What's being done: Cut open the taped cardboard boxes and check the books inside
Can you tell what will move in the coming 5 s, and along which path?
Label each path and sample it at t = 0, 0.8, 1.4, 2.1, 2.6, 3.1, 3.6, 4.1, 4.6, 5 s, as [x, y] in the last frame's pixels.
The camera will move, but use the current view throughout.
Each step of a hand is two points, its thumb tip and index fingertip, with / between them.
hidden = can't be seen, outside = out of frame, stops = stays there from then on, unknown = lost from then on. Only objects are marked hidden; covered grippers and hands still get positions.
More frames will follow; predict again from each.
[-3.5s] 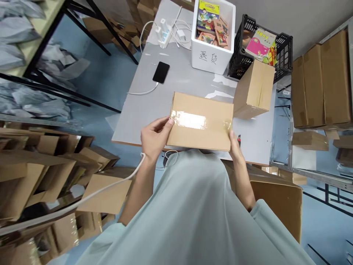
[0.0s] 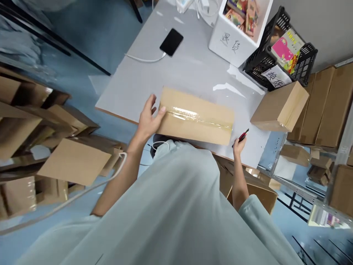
long taped cardboard box: [196, 118] [146, 92] [141, 87] [157, 93] [193, 115] [193, 120] [209, 119] [223, 123] [196, 117] [149, 79]
red and black utility knife: hidden [108, 82] [108, 76] [143, 91] [240, 127] [230, 141] [242, 139] [257, 123] [234, 116] [134, 82]
left hand: [167, 109]/[156, 93] [164, 120]/[166, 104] [163, 117]/[166, 103] [163, 118]/[164, 102] [165, 122]/[160, 99] [159, 111]/[147, 94] [159, 106]/[152, 97] [190, 116]/[186, 108] [195, 103]/[193, 90] [189, 102]/[188, 93]

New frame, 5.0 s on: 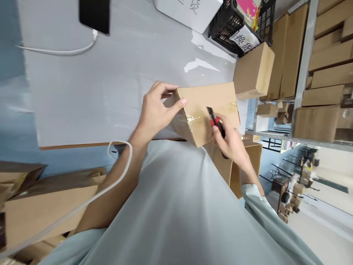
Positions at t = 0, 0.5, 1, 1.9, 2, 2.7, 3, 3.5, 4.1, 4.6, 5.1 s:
long taped cardboard box: [205, 113] [202, 111] [197, 105] [204, 107] [207, 107] [219, 110] [213, 108] [213, 107] [210, 107] [209, 106] [208, 105]
red and black utility knife: [217, 127] [200, 126] [197, 127] [200, 143] [202, 143] [240, 124] [239, 119] [234, 113] [237, 112] [239, 122] [235, 117]
left hand: [189, 101]/[180, 90] [187, 103]/[182, 92] [188, 103]/[183, 92] [190, 103]/[186, 93] [190, 103]/[186, 93] [220, 106]/[221, 89] [234, 114]/[237, 104] [232, 114]/[236, 103] [235, 114]/[238, 104] stops
right hand: [215, 127]/[211, 112] [200, 129]/[195, 114] [199, 135]/[196, 117] [210, 152]/[201, 138] [212, 159]/[203, 143] [240, 125]/[239, 117] [240, 122]/[236, 111] [236, 118]/[232, 106] [241, 116]/[235, 113] [243, 125]/[236, 116] [238, 129]/[233, 116]

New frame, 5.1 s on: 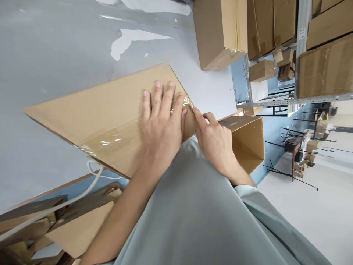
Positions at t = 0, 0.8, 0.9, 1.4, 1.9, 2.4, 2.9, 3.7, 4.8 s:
long taped cardboard box: [119, 119] [119, 121] [127, 124] [131, 121] [131, 119] [126, 118] [126, 119] [141, 124] [165, 106]
red and black utility knife: [194, 110] [197, 111] [201, 114] [197, 112] [194, 108] [197, 112] [200, 115] [189, 101] [213, 96]
left hand: [185, 111]/[189, 92] [190, 112]/[193, 93] [193, 115]/[195, 93] [190, 113]/[186, 94] [188, 110]/[187, 94] [187, 111]/[189, 92] [188, 111]/[190, 93] [110, 126]/[9, 106] [105, 122]/[110, 113]
right hand: [203, 128]/[193, 109] [202, 128]/[196, 107] [204, 130]/[201, 109] [205, 126]/[193, 108] [203, 127]/[190, 107] [198, 125]/[189, 105] [201, 119]/[198, 101] [185, 100]/[184, 104] [211, 99]/[211, 95]

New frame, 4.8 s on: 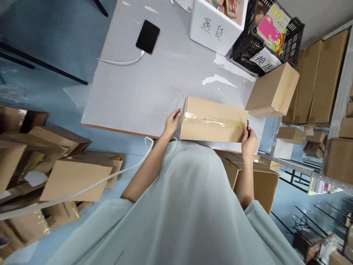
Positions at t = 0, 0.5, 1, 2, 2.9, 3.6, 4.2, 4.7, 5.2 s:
long taped cardboard box: [214, 120] [207, 118] [206, 118] [213, 121] [197, 116] [221, 120] [220, 116] [217, 115] [216, 117]
red and black utility knife: [248, 130] [199, 120] [194, 119] [235, 125] [244, 137] [256, 121] [223, 133] [210, 128] hidden
left hand: [181, 111]/[182, 108] [188, 123]/[188, 111] [188, 123]/[189, 112] [207, 122]/[208, 109] [182, 113]/[174, 98] [193, 112]/[192, 107] [203, 103]/[203, 92] [200, 103]/[202, 91] [200, 107]/[201, 97]
right hand: [246, 131]/[246, 129] [198, 121]/[198, 117] [198, 122]/[196, 119] [235, 124]/[230, 126] [245, 128]/[242, 132] [254, 120]/[252, 119] [221, 126]/[222, 118] [205, 126]/[204, 118] unknown

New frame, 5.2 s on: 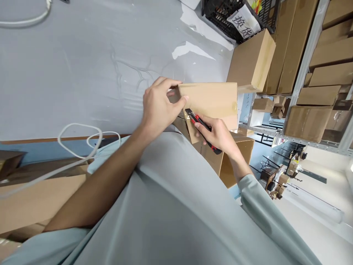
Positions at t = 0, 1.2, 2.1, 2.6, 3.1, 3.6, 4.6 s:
red and black utility knife: hidden [207, 128] [204, 120] [202, 131] [184, 143] [236, 127] [229, 120]
left hand: [187, 101]/[187, 89] [185, 101]/[185, 89] [193, 97]/[183, 85] [192, 98]/[185, 90] [195, 101]/[187, 89] [195, 93]/[188, 78] [228, 120]/[231, 116]

